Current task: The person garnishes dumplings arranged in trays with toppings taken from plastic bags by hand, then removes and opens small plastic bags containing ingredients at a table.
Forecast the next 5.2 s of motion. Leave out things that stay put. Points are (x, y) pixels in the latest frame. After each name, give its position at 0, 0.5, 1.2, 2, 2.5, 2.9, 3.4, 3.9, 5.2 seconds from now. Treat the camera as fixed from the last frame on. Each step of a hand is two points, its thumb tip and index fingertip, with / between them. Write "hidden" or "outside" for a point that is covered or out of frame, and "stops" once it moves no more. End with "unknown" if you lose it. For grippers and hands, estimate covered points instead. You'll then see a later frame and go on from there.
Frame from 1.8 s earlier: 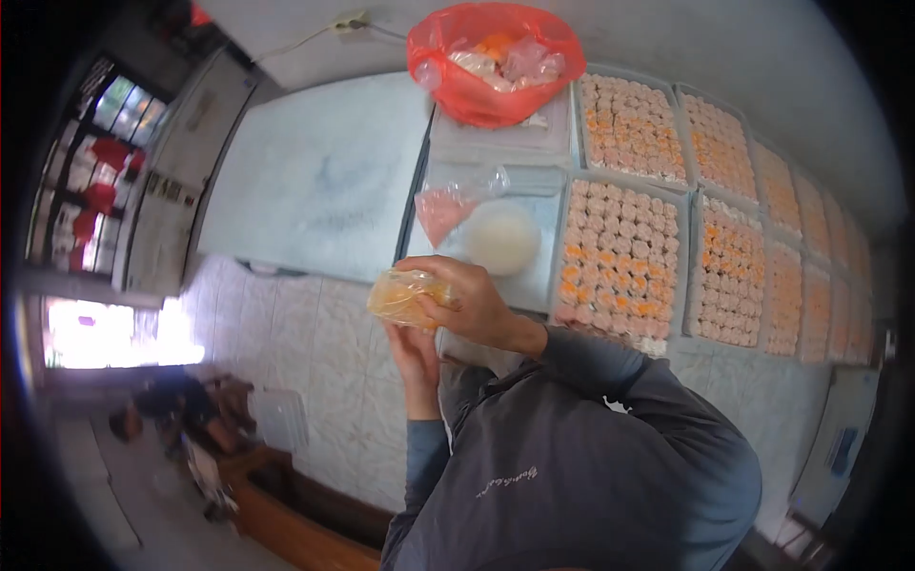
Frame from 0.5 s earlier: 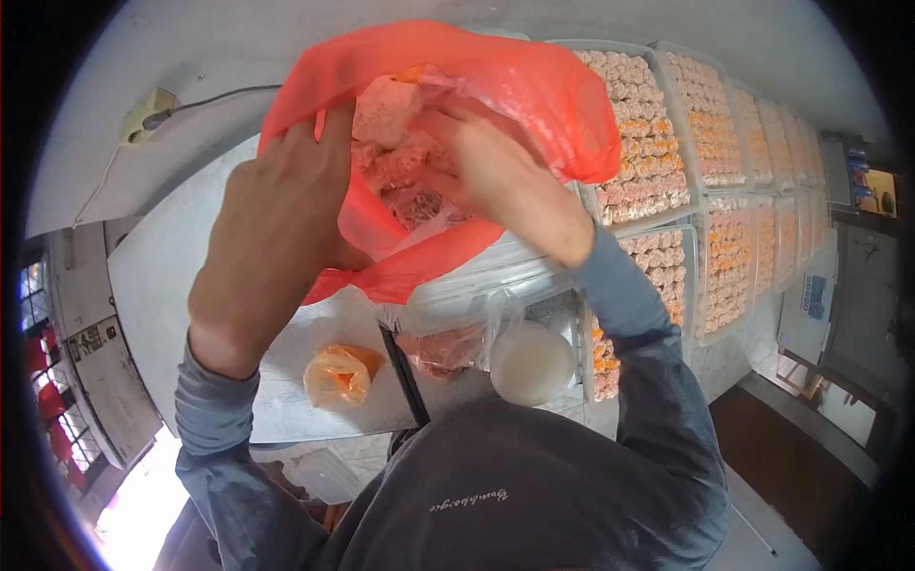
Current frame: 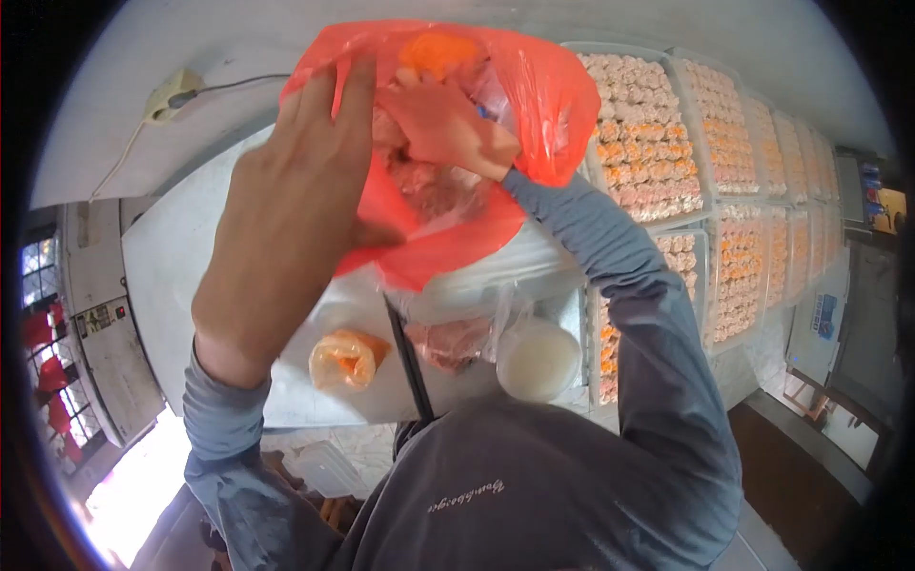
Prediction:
clear bag of white topping: hidden (488, 242) (365, 471) (380, 444) (374, 446) (391, 439) (397, 443) (388, 440) (389, 439)
red plastic bag: (443, 146) (385, 383) stops
left hand: (360, 221)/(368, 64) (461, 333)/(414, 185) (341, 464)/(333, 423) (379, 441)/(378, 427) (369, 436)/(364, 426) (386, 427)/(385, 416) (391, 431)/(390, 425) (384, 425)/(378, 423) (391, 425)/(380, 419)
right hand: (403, 129)/(384, 98) (514, 240)/(520, 212) (365, 473)/(362, 458) (387, 431)/(376, 424) (383, 430)/(373, 426) (393, 432)/(388, 424) (403, 429)/(396, 423) (393, 422)/(395, 419) (402, 429)/(399, 424)

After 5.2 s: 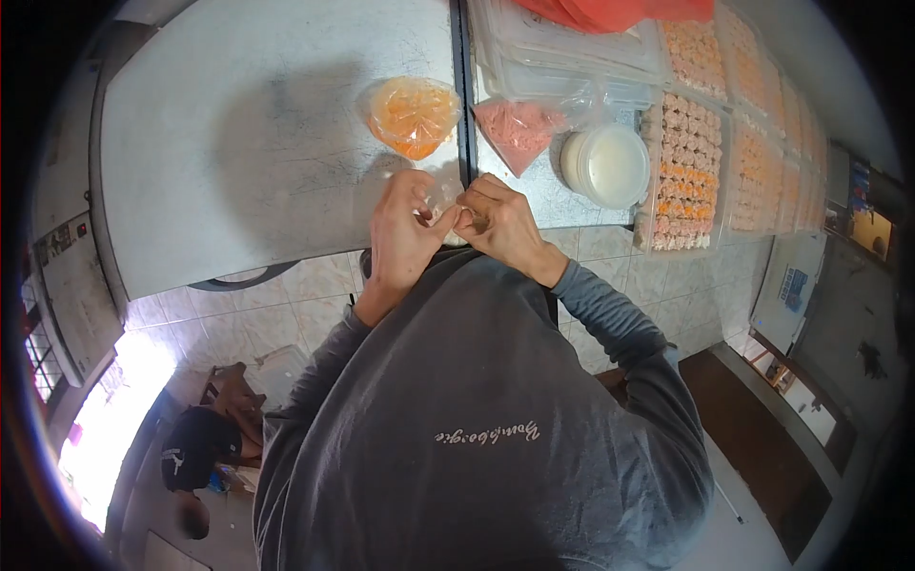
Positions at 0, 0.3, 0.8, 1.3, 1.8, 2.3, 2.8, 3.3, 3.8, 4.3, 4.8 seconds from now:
clear bag of white topping: (449, 226) (454, 227) (461, 228) (457, 227) (458, 227) (466, 224) (465, 221) (466, 229) (475, 231) (483, 219) (476, 231)
left hand: (454, 205)/(440, 198) (461, 217)/(452, 209) (456, 212)/(457, 211) (459, 214)/(464, 213) (448, 213)/(455, 196) (462, 215)/(465, 205) (467, 221)/(461, 213) (464, 222)/(469, 207) (471, 233)/(469, 211) (488, 223)/(490, 196) (479, 214)/(472, 222)
right hand: (464, 217)/(464, 207) (463, 217)/(466, 210) (482, 221)/(472, 206) (471, 228)/(471, 216) (472, 220)/(465, 213) (483, 215)/(473, 199) (476, 227)/(471, 215) (475, 229)/(471, 217) (498, 225)/(481, 209) (499, 201)/(483, 193) (534, 173)/(529, 158)

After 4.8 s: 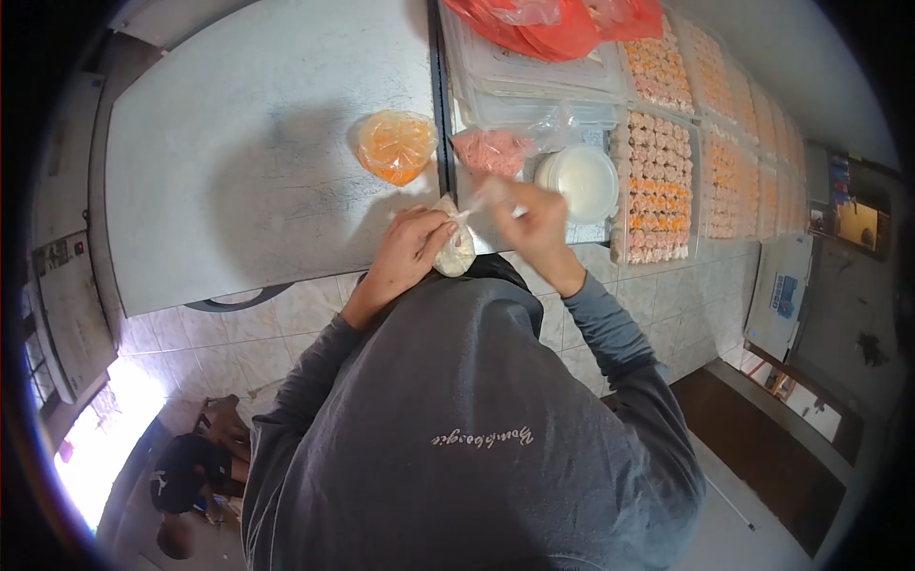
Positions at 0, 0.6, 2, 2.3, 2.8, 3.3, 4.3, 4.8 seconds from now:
clear bag of white topping: (453, 244) (445, 238) (439, 226) (461, 227) (545, 249) (614, 257) (617, 259) (645, 237)
left hand: (455, 229)/(450, 238) (437, 224)/(440, 195) (422, 211)/(435, 211) (422, 200)/(441, 202) (498, 200)/(538, 212) (580, 254)/(584, 234) (601, 266)/(599, 240) (633, 232)/(635, 213)
right hand: (501, 188)/(496, 175) (463, 225)/(464, 217) (464, 234)/(468, 212) (493, 233)/(484, 215) (595, 288)/(617, 270) (636, 282)/(635, 272) (663, 180)/(659, 173) (685, 177)/(684, 171)

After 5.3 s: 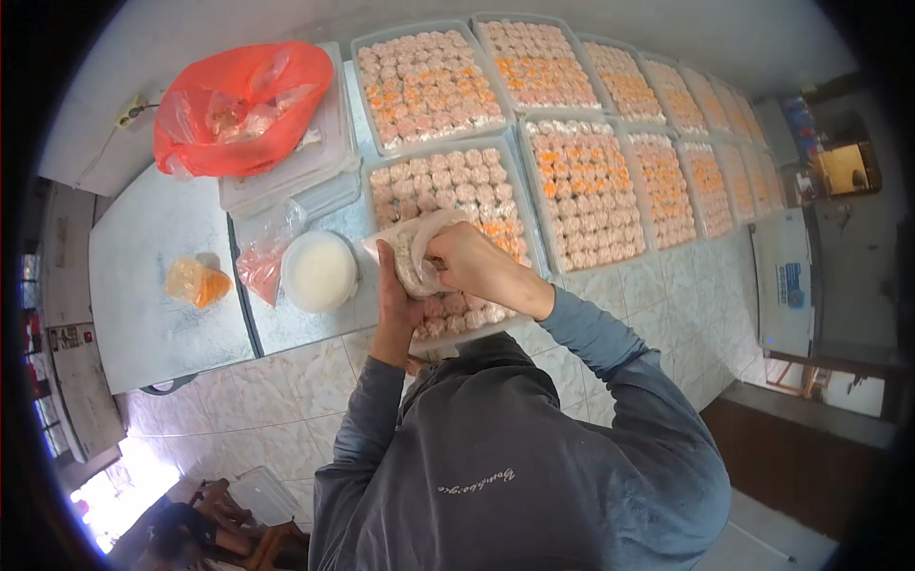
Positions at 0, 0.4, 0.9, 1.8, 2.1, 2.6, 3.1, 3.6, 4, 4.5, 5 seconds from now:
clear bag of white topping: (413, 254) (388, 157) (391, 160) (519, 138) (520, 105) (525, 115) (578, 170) (601, 278) (575, 292) (599, 299) (636, 283)
left hand: (377, 241)/(417, 224) (346, 163)/(371, 146) (347, 164)/(369, 150) (495, 114)/(523, 114) (489, 97)/(503, 90) (500, 109)/(504, 100) (552, 155)/(566, 145) (580, 266)/(590, 256) (552, 297)/(556, 271) (575, 295)/(585, 277) (617, 284)/(621, 263)
right hand: (439, 269)/(427, 257) (393, 87)/(391, 83) (443, 59)/(441, 61) (534, 140)/(531, 129) (539, 57)/(533, 53) (555, 51)/(552, 50) (616, 144)/(609, 140) (626, 285)/(622, 277) (566, 207)/(562, 203) (639, 203)/(636, 201) (599, 201)/(594, 200)

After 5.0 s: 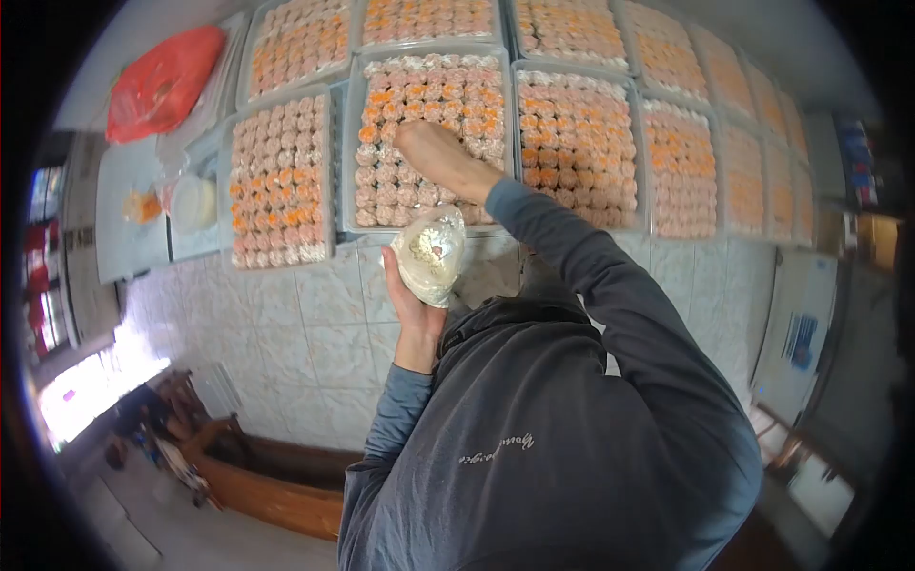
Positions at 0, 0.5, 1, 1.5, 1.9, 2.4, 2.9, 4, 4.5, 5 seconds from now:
clear bag of white topping: (429, 257) (554, 246) (555, 269) (523, 285) (534, 280) (540, 292) (575, 285) (575, 79) (587, 94) (617, 116)
left hand: (379, 251)/(415, 227) (517, 241)/(546, 220) (523, 265)/(547, 244) (489, 294)/(512, 267) (501, 282)/(527, 260) (505, 289)/(532, 269) (544, 273)/(566, 253) (547, 67)/(558, 64) (563, 82)/(569, 79) (593, 105)/(602, 98)
right hand: (414, 147)/(412, 146) (574, 247)/(572, 240) (572, 271)/(567, 267) (540, 205)/(537, 204) (557, 204)/(552, 202) (628, 205)/(622, 200) (611, 286)/(605, 280) (577, 13)/(572, 11) (578, 4)/(574, 6) (650, 49)/(642, 44)

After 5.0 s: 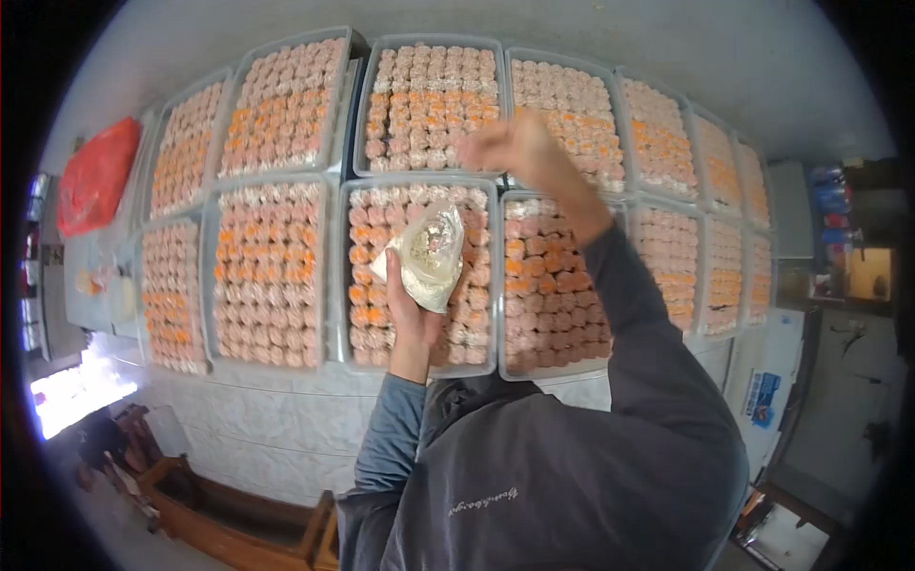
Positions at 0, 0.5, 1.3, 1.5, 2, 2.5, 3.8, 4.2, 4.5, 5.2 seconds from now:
clear bag of white topping: (429, 258) (452, 353) (541, 286) (573, 292) (545, 191) (540, 223) (510, 399) (532, 404) (575, 411) (615, 395)
left hand: (388, 254)/(417, 232) (405, 365)/(426, 332) (503, 282)/(532, 253) (550, 274)/(568, 257) (520, 182)/(522, 174) (508, 217)/(512, 199) (482, 409)/(498, 376) (502, 415)/(520, 386) (546, 411)/(569, 390) (594, 413)/(602, 386)
right hand: (468, 158)/(465, 150) (424, 82)/(422, 81) (566, 317)/(560, 300) (589, 316)/(590, 301) (575, 127)/(570, 118) (587, 109)/(582, 109) (544, 330)/(538, 321) (579, 309)/(574, 306) (614, 308)/(610, 304) (603, 304)/(599, 299)

